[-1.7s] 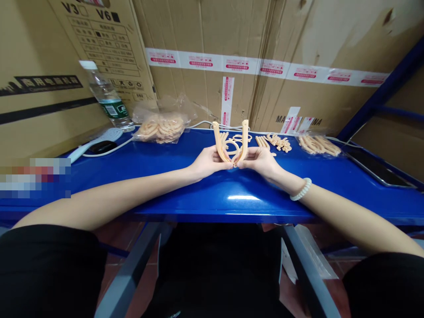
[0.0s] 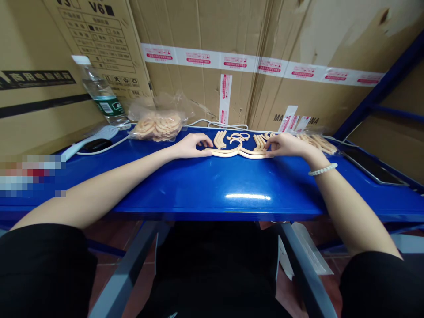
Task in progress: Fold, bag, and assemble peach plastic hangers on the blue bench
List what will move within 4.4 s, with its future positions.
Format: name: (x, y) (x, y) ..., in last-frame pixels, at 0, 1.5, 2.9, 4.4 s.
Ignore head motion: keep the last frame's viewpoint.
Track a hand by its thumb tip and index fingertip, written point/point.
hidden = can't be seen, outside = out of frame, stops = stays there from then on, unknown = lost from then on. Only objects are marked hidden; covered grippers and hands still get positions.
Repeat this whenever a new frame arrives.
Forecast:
right hand: (265, 156)/(265, 152) (270, 163)/(272, 159) (268, 159)/(269, 154) (275, 159)/(280, 158)

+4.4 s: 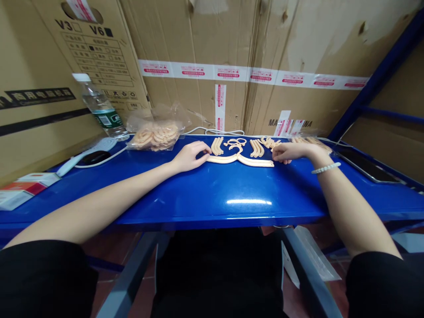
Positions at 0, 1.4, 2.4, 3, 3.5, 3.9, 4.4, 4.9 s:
peach plastic hanger arm: (213, 146) (213, 146) (214, 146) (211, 145) (209, 145) (208, 145) (220, 141) (223, 155)
peach plastic hanger hook: (241, 141) (241, 141) (241, 141) (240, 140) (238, 140) (237, 139) (251, 122) (251, 140)
left hand: (208, 154)/(210, 155) (211, 158)/(212, 157) (203, 152)/(215, 147) (203, 153)/(214, 152) (206, 154)/(212, 155) (207, 152)/(210, 155) (219, 148)/(221, 149) (230, 171)/(225, 159)
right hand: (272, 163)/(276, 161) (262, 162)/(267, 160) (263, 147)/(262, 147) (241, 145)/(242, 142) (236, 146)/(239, 143) (230, 144)/(235, 139) (244, 139)/(244, 136) (235, 158)/(240, 152)

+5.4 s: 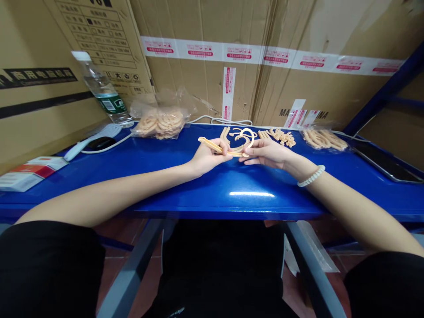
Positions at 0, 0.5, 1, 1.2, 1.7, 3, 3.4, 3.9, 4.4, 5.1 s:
peach plastic hanger arm: (216, 147) (215, 148) (218, 153) (218, 153) (217, 151) (220, 140) (220, 139) (219, 139) (219, 139) (217, 141)
peach plastic hanger hook: (248, 137) (248, 135) (244, 138) (244, 138) (248, 139) (233, 137) (233, 137) (233, 137) (233, 138) (227, 144)
peach plastic hanger arm: (270, 138) (270, 138) (270, 138) (270, 138) (270, 138) (268, 138) (270, 129) (253, 119) (253, 118) (253, 136)
left hand: (235, 157)/(224, 156) (234, 155)/(224, 158) (234, 158)/(226, 162) (235, 158)/(225, 162) (238, 159)/(225, 161) (237, 158)/(230, 148) stops
right hand: (240, 152)/(244, 152) (240, 150)/(243, 151) (238, 151)/(241, 152) (237, 151)/(242, 152) (234, 150)/(242, 151) (260, 147)/(257, 148) (265, 127)/(263, 128) (262, 119)/(264, 123) (254, 137)/(253, 129) (238, 159)/(238, 151)

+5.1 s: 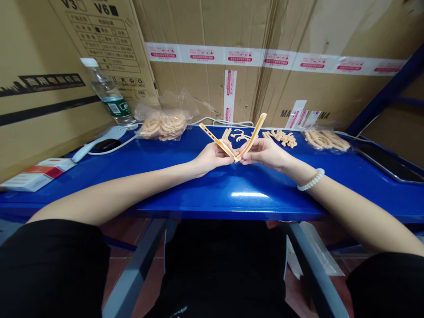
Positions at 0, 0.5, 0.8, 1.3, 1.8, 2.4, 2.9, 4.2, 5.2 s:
peach plastic hanger arm: (218, 142) (218, 141) (218, 141) (217, 140) (217, 140) (214, 134) (225, 141) (230, 152) (231, 152)
peach plastic hanger hook: (228, 145) (228, 146) (228, 145) (228, 143) (228, 142) (231, 129) (245, 123) (247, 141) (247, 140)
peach plastic hanger arm: (254, 137) (257, 138) (258, 138) (255, 138) (255, 138) (261, 133) (264, 142) (265, 154) (265, 154)
left hand: (239, 163)/(230, 151) (239, 162)/(230, 152) (239, 162)/(230, 152) (238, 162)/(230, 151) (237, 160)/(230, 150) (234, 148)/(224, 143) (215, 138)/(213, 135) (217, 154)/(215, 151) (222, 156)/(221, 154)
right hand: (240, 160)/(239, 152) (240, 161)/(241, 154) (240, 161)/(241, 154) (238, 162)/(239, 154) (236, 161)/(237, 153) (246, 150)/(248, 143) (271, 145)/(277, 141) (273, 159)/(274, 153) (274, 160)/(273, 155)

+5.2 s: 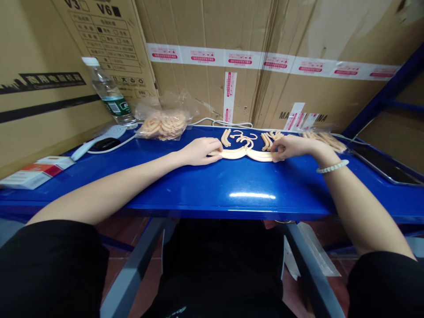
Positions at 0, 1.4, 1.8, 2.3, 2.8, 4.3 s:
left hand: (221, 156)/(221, 154) (219, 149)/(219, 150) (211, 145)/(217, 144) (207, 143)/(217, 144) (213, 143)/(223, 140) (214, 137)/(221, 141)
right hand: (273, 161)/(271, 156) (280, 152)/(276, 152) (287, 157)/(283, 157) (288, 155)/(284, 156) (283, 157)/(285, 156) (261, 136)/(253, 135)

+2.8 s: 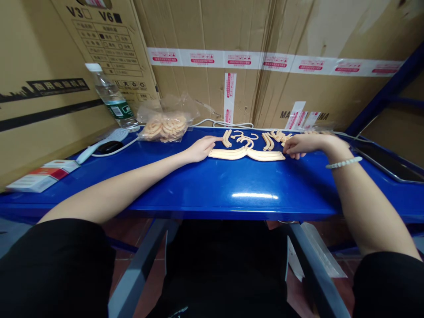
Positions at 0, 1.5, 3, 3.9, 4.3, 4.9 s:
peach plastic hanger arm: (225, 139) (219, 137) (232, 133) (218, 153) (216, 154) (217, 159)
peach plastic hanger hook: (254, 136) (254, 135) (256, 137) (255, 140) (253, 142) (246, 144)
left hand: (214, 144)/(224, 141) (215, 138)/(222, 142) (234, 138)/(233, 138) (243, 167)/(227, 163) (241, 165)/(226, 163) (241, 165)/(228, 167)
right hand: (284, 157)/(286, 156) (261, 135)/(254, 135) (255, 136)/(253, 138) (245, 159)/(248, 149) (243, 160)/(244, 158) (241, 160)/(241, 160)

